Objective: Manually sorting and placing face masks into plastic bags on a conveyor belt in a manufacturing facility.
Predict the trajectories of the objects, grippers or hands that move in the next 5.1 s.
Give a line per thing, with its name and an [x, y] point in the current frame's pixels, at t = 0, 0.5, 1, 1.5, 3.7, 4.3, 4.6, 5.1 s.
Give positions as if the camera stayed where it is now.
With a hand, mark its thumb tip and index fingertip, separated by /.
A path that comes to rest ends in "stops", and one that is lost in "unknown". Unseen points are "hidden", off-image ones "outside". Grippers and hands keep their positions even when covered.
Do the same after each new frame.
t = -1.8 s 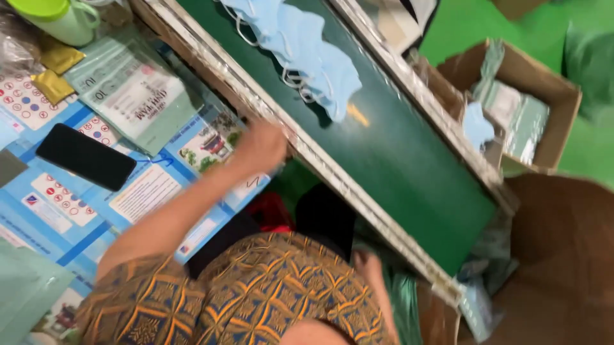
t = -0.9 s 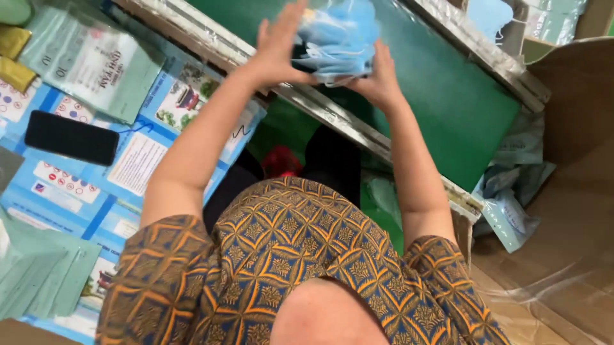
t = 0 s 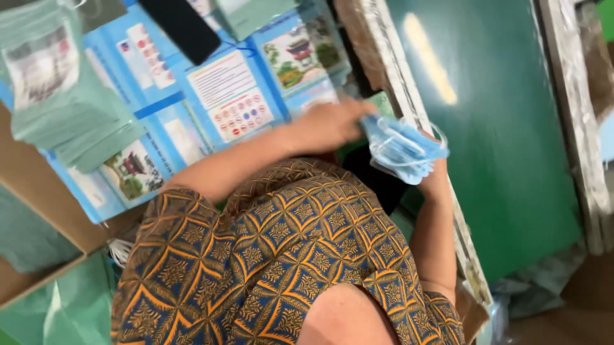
stack of blue face masks: [403, 149] [381, 96] [355, 72] [376, 74] hidden hidden hidden hidden
green printed plastic bag: [254, 13] outside [313, 68] [352, 114] hidden hidden hidden hidden
stack of blue face masks: hidden hidden hidden hidden outside [504, 94] [517, 112] [491, 155]
left hand: [353, 123]/[377, 110] [242, 30]/[242, 18] [298, 55]/[298, 54] [334, 53]/[334, 47] outside [457, 111]/[513, 29] [463, 131]/[518, 70] [455, 129]/[498, 117]
right hand: [402, 143]/[403, 130] [377, 98]/[376, 82] [345, 78]/[345, 61] [376, 84]/[373, 77] [531, 177]/[536, 172] [473, 116]/[498, 101] [482, 129]/[507, 113] [465, 152]/[483, 133]

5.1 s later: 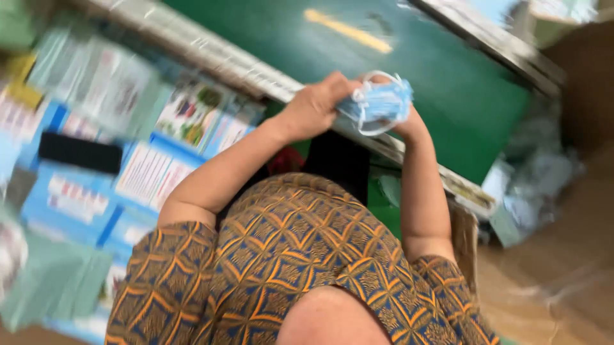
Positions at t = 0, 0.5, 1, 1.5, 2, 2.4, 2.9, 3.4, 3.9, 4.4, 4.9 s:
stack of blue face masks: [380, 103] [371, 78] [308, 91] [322, 75] [313, 136] [296, 128] [306, 125] hidden hidden hidden hidden
green printed plastic bag: [101, 84] [95, 91] [159, 49] [276, 88] [303, 138] [294, 123] [298, 125] hidden hidden hidden hidden
stack of blue face masks: hidden hidden hidden hidden hidden hidden outside [262, 29] [344, 70] [360, 41] [473, 39]
left hand: [335, 103]/[355, 74] [136, 120]/[133, 112] [176, 84]/[169, 84] [296, 109]/[286, 111] [311, 110]/[303, 108] [297, 112]/[296, 107] [273, 96]/[272, 93] unknown
right hand: [364, 110]/[365, 88] [368, 86]/[355, 82] [309, 101]/[301, 90] [316, 89]/[317, 73] [321, 138]/[322, 129] [306, 120]/[309, 100] [361, 116]/[359, 112] [486, 116]/[485, 108] [346, 83]/[354, 55] [351, 71]/[360, 53] [445, 59]/[459, 48]

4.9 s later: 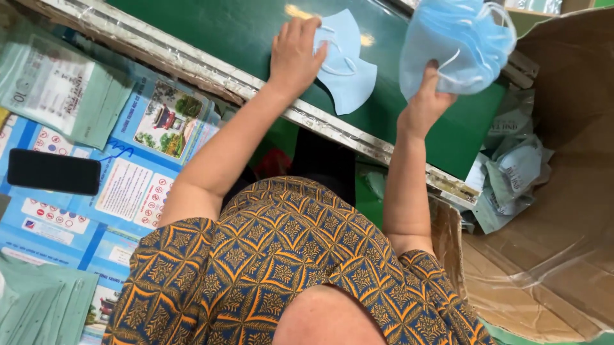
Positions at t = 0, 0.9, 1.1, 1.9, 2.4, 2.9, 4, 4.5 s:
stack of blue face masks: [456, 46] [360, 62] [385, 69] [364, 81] [356, 58] [351, 78] [362, 94] [347, 88]
single blue face mask: [343, 62] [315, 33] [294, 11] [361, 117] hidden hidden hidden hidden
green printed plastic bag: [62, 86] [62, 86] [62, 86] [62, 86] [62, 86] [62, 86] [62, 86] [37, 85]
left hand: [320, 55]/[328, 26] [302, 27]/[291, 10] [285, 20]/outside [342, 122]/[343, 56] [335, 74]/[316, 15] [326, 97]/[328, 51] [242, 109]/[236, 75] [95, 119]/[89, 109]
right hand: [429, 65]/[442, 53] [357, 82]/[363, 69] [372, 88]/[380, 73] [349, 96]/[376, 56] [343, 93]/[364, 51] [336, 104]/[366, 56] [353, 105]/[359, 79] [345, 97]/[339, 86]

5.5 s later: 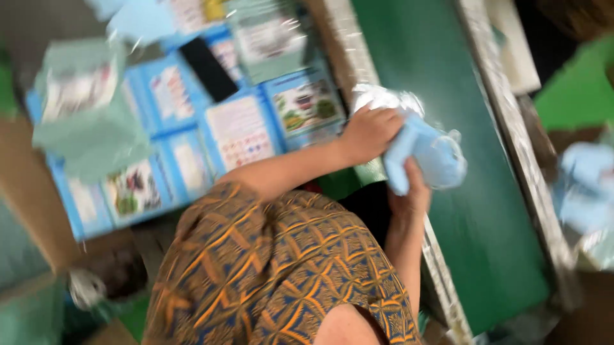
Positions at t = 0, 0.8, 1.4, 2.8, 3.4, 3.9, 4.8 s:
stack of blue face masks: [425, 155] [387, 196] [390, 197] hidden hidden hidden hidden
green printed plastic bag: [384, 105] [374, 198] [387, 190] hidden hidden hidden hidden
stack of blue face masks: hidden hidden hidden outside outside [437, 45] [492, 172]
left hand: [388, 126]/[388, 122] [407, 175]/[405, 174] [413, 190]/[412, 185] [386, 73]/[390, 66] [415, 57]/outside [415, 91]/[444, 65] [433, 164]/[481, 108]
right hand: [409, 163]/[414, 148] [406, 203]/[407, 190] [400, 194]/[407, 186] [562, 292]/[554, 282] [457, 209]/[454, 208] [442, 182]/[458, 174] [453, 179]/[477, 170]

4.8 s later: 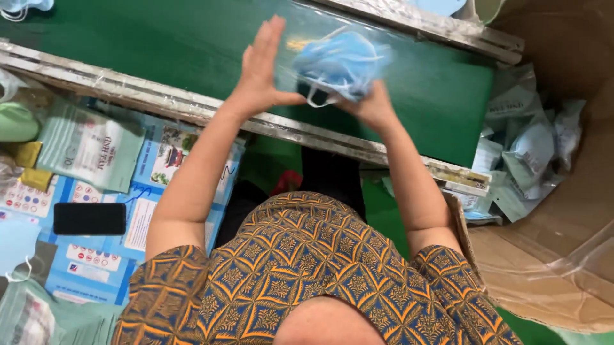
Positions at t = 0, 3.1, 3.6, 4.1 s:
stack of blue face masks: [341, 63] [421, 76] [420, 63] [400, 64]
right hand: [334, 89]/[342, 63] [389, 88]/[391, 77] [399, 77]/[406, 67] [381, 77]/[383, 68]

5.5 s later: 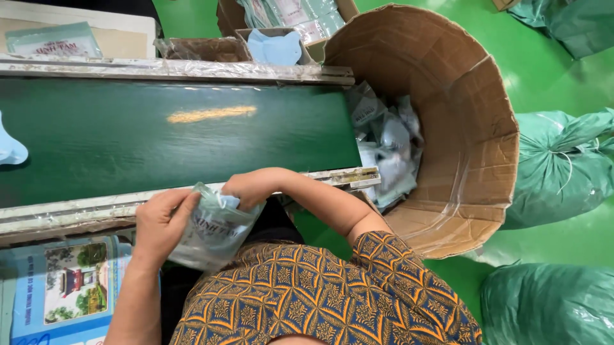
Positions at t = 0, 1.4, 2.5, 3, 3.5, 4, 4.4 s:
stack of blue face masks: hidden hidden hidden outside [73, 162] [200, 154] [199, 163]
right hand: [239, 216]/[223, 206] [238, 176]/[237, 158] [226, 193]/[221, 187] [235, 184]/[235, 178] [231, 174]/[229, 168] [214, 167]/[209, 155] [210, 193]/[207, 145]

